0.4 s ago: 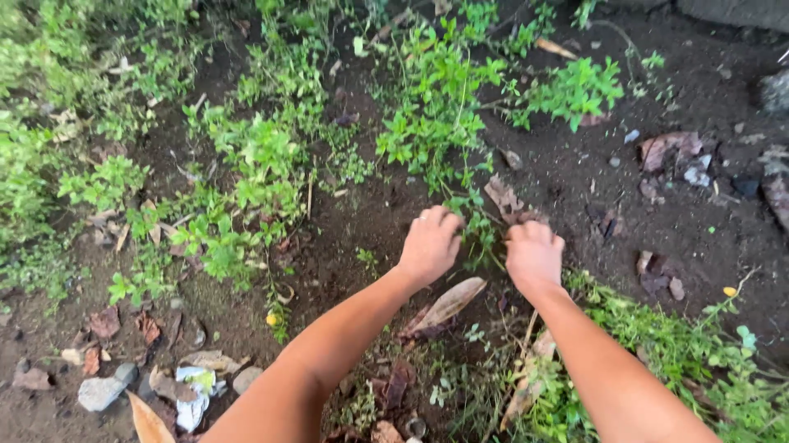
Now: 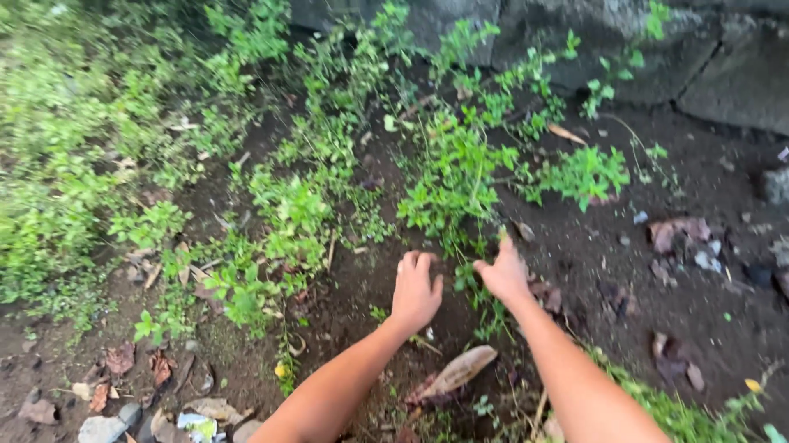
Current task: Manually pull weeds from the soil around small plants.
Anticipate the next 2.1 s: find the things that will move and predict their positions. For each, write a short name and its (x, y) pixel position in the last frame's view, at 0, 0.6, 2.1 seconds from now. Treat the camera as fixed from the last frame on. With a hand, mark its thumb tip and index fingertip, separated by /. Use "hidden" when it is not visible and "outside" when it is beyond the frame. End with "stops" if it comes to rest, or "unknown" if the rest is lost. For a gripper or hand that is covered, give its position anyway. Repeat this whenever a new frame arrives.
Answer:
leafy green weed sprig: (478, 191) (553, 212) hidden
bushy green weed clump: (439, 185) (439, 185) (452, 194)
left hand: (438, 278)/(432, 258) (403, 291)/(398, 274) (493, 185)/(491, 188)
right hand: (480, 262)/(501, 233) (557, 253)/(553, 262) (527, 267)/(532, 268)

